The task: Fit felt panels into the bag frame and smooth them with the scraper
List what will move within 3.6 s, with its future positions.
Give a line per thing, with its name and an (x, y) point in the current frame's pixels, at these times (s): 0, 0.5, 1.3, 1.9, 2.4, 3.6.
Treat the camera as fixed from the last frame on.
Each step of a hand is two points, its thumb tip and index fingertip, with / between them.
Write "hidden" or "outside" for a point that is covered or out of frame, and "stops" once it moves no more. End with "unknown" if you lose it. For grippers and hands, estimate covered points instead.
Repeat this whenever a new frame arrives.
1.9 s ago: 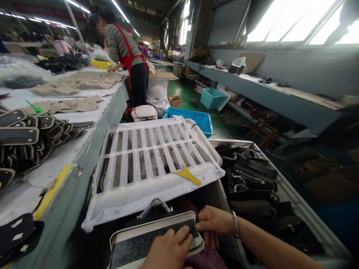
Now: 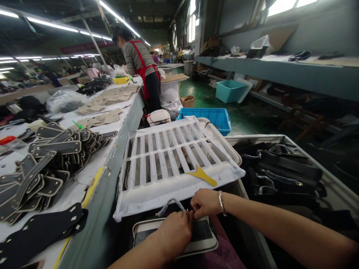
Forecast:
black handbag with felt-lined base frame: (182, 235) (176, 235) (161, 234) (165, 233) (168, 239) (170, 243)
left hand: (185, 231)/(194, 215) (162, 232)/(175, 219) (133, 231)/(146, 221) (132, 235)/(143, 225) (193, 263)/(196, 252) (167, 256)/(168, 261)
right hand: (198, 219)/(199, 215) (178, 222)/(175, 225) (148, 222)/(147, 224) (155, 222)/(152, 217) (214, 257)/(210, 251) outside/(194, 252)

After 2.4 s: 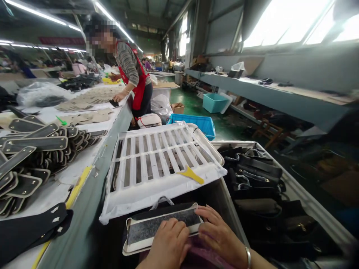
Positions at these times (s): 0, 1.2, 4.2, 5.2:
black handbag with felt-lined base frame: (163, 226) (165, 229) (181, 216) (184, 217)
yellow plastic scraper: (190, 174) (190, 174) (208, 191) (203, 220)
left hand: (185, 244)/(188, 235) (162, 240)/(163, 245) (182, 217)/(186, 204) unknown
right hand: (203, 236)/(199, 233) (200, 249)/(186, 233) (212, 193)/(208, 186) (197, 193)/(201, 201)

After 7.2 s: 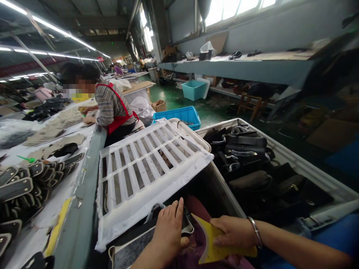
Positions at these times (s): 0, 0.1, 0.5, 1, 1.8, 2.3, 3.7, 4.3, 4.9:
black handbag with felt-lined base frame: (147, 241) (147, 241) (150, 240) (148, 240) (148, 240) (144, 237) (142, 244) (144, 250) (143, 250)
yellow plastic scraper: (216, 243) (212, 238) (202, 225) (198, 225) (196, 226) (189, 217) (180, 203) (199, 192) (189, 182)
left hand: (186, 239)/(181, 199) (185, 236)/(182, 198) (183, 234)/(186, 198) (178, 237)/(181, 199) (187, 249)/(179, 204) (180, 236)/(174, 198) (174, 221)/(171, 203) (182, 231)/(174, 207) (183, 232)/(174, 206)
right hand: (215, 241)/(214, 237) (213, 239)/(213, 233) (204, 225)/(204, 218) (197, 225)/(200, 219) (195, 227)/(194, 224) (189, 219)/(192, 217) (170, 206)/(172, 200) (187, 192)/(188, 192) (179, 186)/(180, 187)

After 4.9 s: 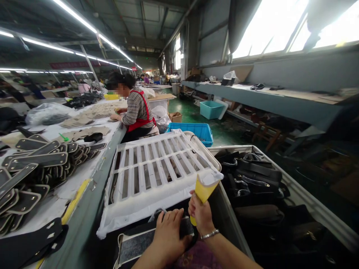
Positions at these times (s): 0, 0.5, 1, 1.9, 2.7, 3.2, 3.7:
black handbag with felt-lined base frame: (150, 241) (151, 238) (157, 237) (145, 234) (146, 241) (132, 241) (142, 243)
yellow plastic scraper: (203, 191) (206, 199) (175, 202) (129, 219) (133, 220) (145, 225) hidden
left hand: (190, 235)/(183, 210) (188, 235)/(182, 209) (143, 234)/(142, 211) (102, 244)/(127, 228) (117, 247)/(124, 240) (115, 230)/(128, 225) (116, 239)/(122, 244)
right hand: (194, 191)/(192, 193) (195, 197)/(193, 197) (169, 199)/(170, 209) (111, 222)/(126, 219) (115, 231)/(128, 224) (127, 222)/(139, 224) unknown

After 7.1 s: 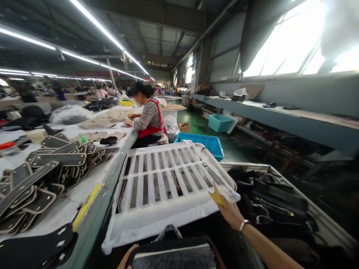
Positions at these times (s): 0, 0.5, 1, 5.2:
yellow plastic scraper: (217, 197) hidden hidden outside
black studded base panel: outside outside outside (171, 255)

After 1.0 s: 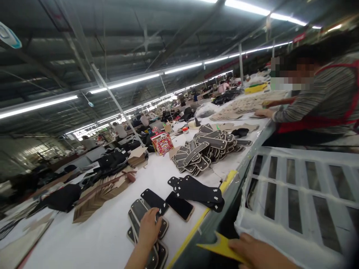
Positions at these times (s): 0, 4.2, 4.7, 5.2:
black studded base panel: (154, 201) outside outside outside
left hand: (160, 216)/(159, 210) outside outside outside

